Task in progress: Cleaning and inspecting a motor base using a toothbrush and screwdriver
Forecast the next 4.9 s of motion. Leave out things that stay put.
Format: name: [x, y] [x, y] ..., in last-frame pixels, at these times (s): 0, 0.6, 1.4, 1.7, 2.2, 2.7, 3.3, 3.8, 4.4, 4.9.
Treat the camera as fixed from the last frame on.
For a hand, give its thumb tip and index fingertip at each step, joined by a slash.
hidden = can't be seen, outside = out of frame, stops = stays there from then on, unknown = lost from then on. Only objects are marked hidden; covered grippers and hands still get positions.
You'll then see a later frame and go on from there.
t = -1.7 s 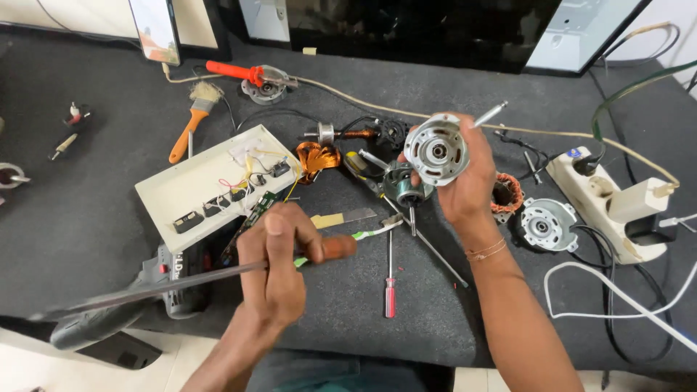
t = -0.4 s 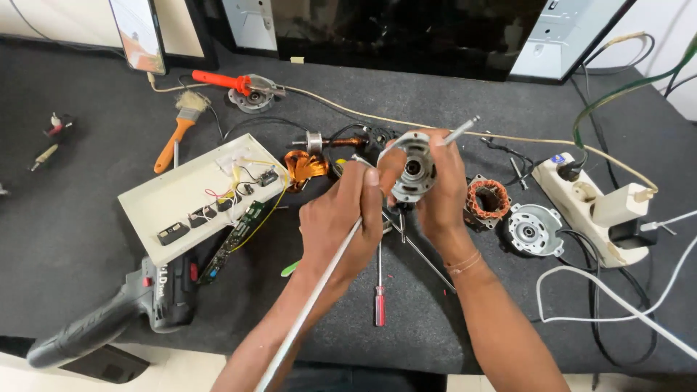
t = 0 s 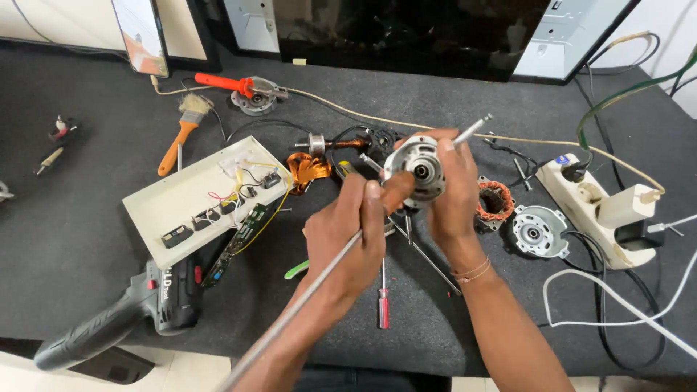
silver motor housing with protruding rod: [418, 171] [426, 168] [420, 170] [421, 171] [414, 171] [419, 171] [414, 174] [415, 178] [397, 193] [391, 198]
long screwdriver with brown wooden handle: [335, 261] [318, 264] [322, 265] [326, 295] [355, 275] [319, 267] [329, 264] [336, 221] [331, 248] [332, 249]
small round metal bearing: [421, 171] [429, 168] [424, 171] [423, 172] [416, 172] [421, 172] [415, 175] [415, 177] [400, 190] [393, 196]
left hand: [369, 188]/[372, 209] [334, 200]/[364, 206] [344, 201]/[369, 206] [332, 251]/[348, 237] [377, 219]/[382, 224] [339, 207]/[359, 216] [356, 201]/[355, 218] [339, 263]/[319, 280] [305, 277]/[330, 235] [306, 281]/[337, 240]
right hand: [446, 142]/[415, 140] [458, 139]/[425, 135] [459, 148]/[419, 144] [453, 148]/[425, 147] [448, 147]/[417, 149] [457, 143]/[422, 147] [450, 151]/[417, 153] [452, 151]/[421, 150] [421, 166]/[394, 168] [411, 175]/[383, 173]

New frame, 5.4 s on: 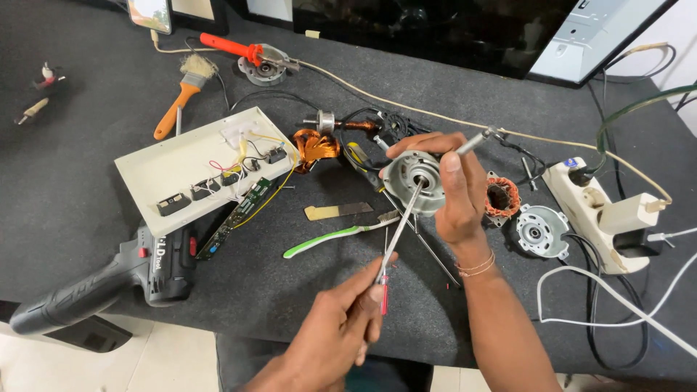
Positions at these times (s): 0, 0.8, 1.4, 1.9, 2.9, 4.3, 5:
silver motor housing with protruding rod: [418, 182] [430, 171] [429, 170] [443, 166] [420, 172] [423, 172] [414, 174]
long screwdriver with brown wooden handle: [383, 265] [335, 260] [329, 200] [340, 187] stops
small round metal bearing: [420, 181] [437, 181] [439, 178] [440, 176] [417, 175] [418, 172] [407, 176]
left hand: [380, 292]/[394, 254] [337, 276]/[350, 249] [340, 188]/[335, 167] [429, 204]/[450, 156] [401, 186]/[422, 163] [407, 182]/[420, 156] [403, 168]/[412, 160]
right hand: [446, 158]/[414, 157] [470, 138]/[432, 144] [455, 132]/[413, 140] [468, 127]/[425, 138] [450, 130]/[409, 140] [452, 129]/[413, 138] [413, 159]/[394, 143]

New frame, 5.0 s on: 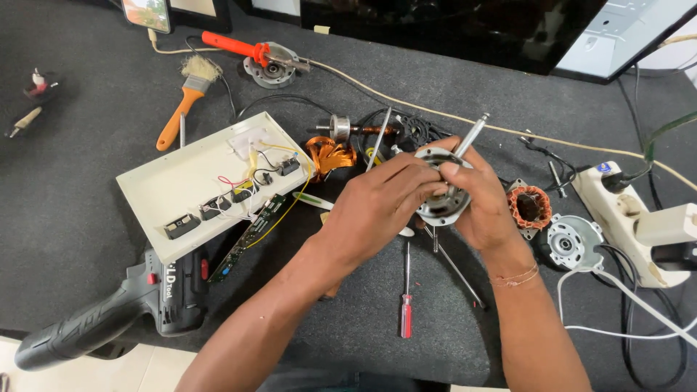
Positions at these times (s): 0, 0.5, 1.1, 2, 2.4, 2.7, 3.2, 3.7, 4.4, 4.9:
small round metal bearing: [441, 193] [432, 197] [420, 202] [426, 170] [447, 177] [442, 179] hidden hidden hidden hidden
left hand: [436, 184]/[447, 176] [413, 207]/[407, 191] [425, 201]/[421, 196] [425, 179]/[429, 157] [438, 182]/[456, 171] [424, 179]/[449, 171] [418, 189]/[432, 183] [425, 189]/[429, 180] [430, 189]/[432, 190] [422, 186]/[426, 195]
right hand: [445, 172]/[421, 152] [435, 180]/[413, 155] [457, 184]/[427, 151] [476, 177]/[439, 146] [464, 166]/[430, 141] [456, 168]/[426, 141] [450, 172]/[424, 137] [446, 174]/[419, 141] [453, 172]/[425, 138] [455, 174]/[428, 140]

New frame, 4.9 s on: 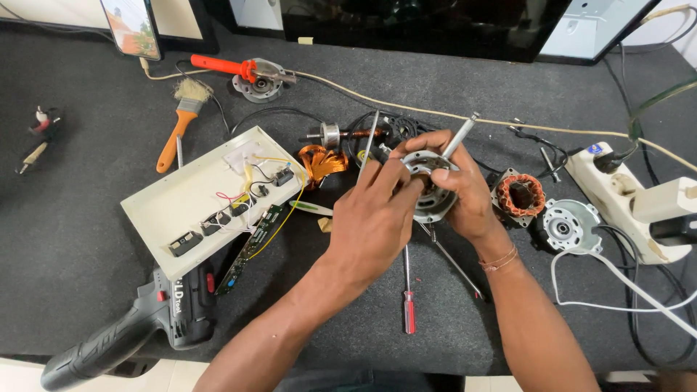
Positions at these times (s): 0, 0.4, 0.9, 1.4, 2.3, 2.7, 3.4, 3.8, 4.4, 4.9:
left hand: [409, 186]/[414, 194] [416, 190]/[408, 191] [413, 186]/[407, 185] [417, 192]/[415, 179] [408, 193]/[411, 180] [412, 196]/[414, 175] [416, 186]/[400, 172] [414, 168]/[397, 164] [423, 197]/[407, 149] [413, 169]/[404, 151]
right hand: [439, 172]/[412, 141] [432, 176]/[407, 143] [432, 177]/[407, 143] [438, 171]/[413, 141] [431, 171]/[409, 142] [432, 172]/[410, 142] [435, 176]/[411, 143] [447, 162]/[416, 139] [451, 154]/[424, 136] [447, 156]/[420, 138]

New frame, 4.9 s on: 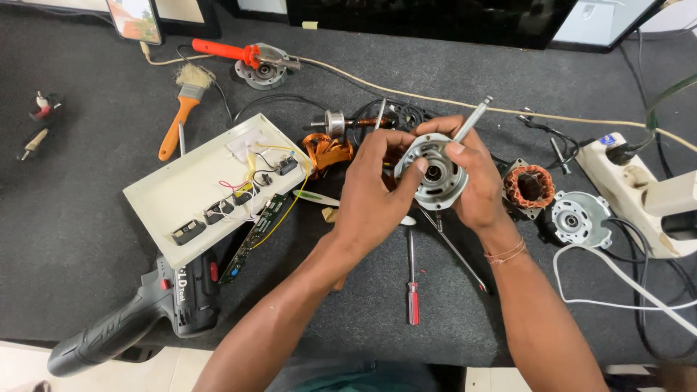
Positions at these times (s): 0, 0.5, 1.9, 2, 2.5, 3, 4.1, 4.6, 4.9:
left hand: [420, 159]/[410, 141] [424, 160]/[409, 144] [435, 179]/[424, 158] [430, 184]/[422, 157] [431, 184]/[421, 157] [423, 180]/[422, 158] [417, 160]/[425, 147] [418, 163]/[389, 152] [426, 160]/[408, 146]
right hand: [454, 146]/[427, 128] [445, 165]/[426, 132] [442, 156]/[422, 125] [438, 157]/[417, 126] [440, 153]/[419, 125] [444, 158]/[424, 123] [432, 174]/[425, 127] [440, 168]/[425, 128] [438, 154]/[420, 126]

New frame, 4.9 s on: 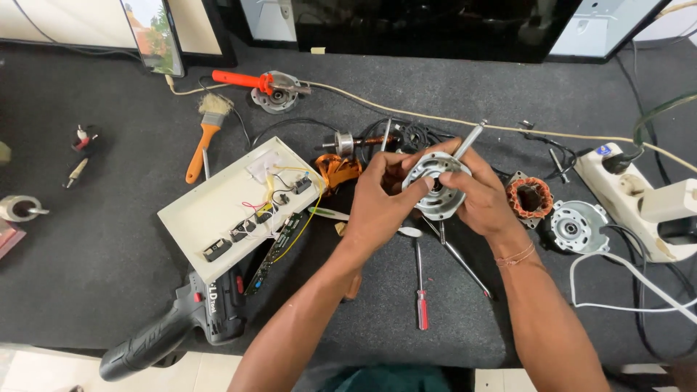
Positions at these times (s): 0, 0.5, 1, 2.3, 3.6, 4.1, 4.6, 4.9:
silver motor housing with protruding rod: [437, 185] [435, 181] [438, 183] [439, 188] [447, 174] [447, 171] [437, 185] [436, 186]
small round metal bearing: [436, 183] [434, 178] [438, 181] [437, 187] [447, 172] [447, 168] [437, 182] [436, 184]
left hand: [428, 181]/[412, 166] [426, 173]/[411, 171] [435, 175]/[419, 180] [429, 190]/[410, 184] [435, 196]/[424, 171] [416, 184]/[409, 163] [432, 188]/[418, 180] [436, 186]/[422, 185]
right hand: [439, 176]/[422, 150] [439, 170]/[424, 149] [443, 171]/[426, 152] [439, 184]/[424, 157] [446, 166]/[433, 143] [453, 161]/[439, 138] [443, 174]/[428, 150] [444, 175]/[427, 150]

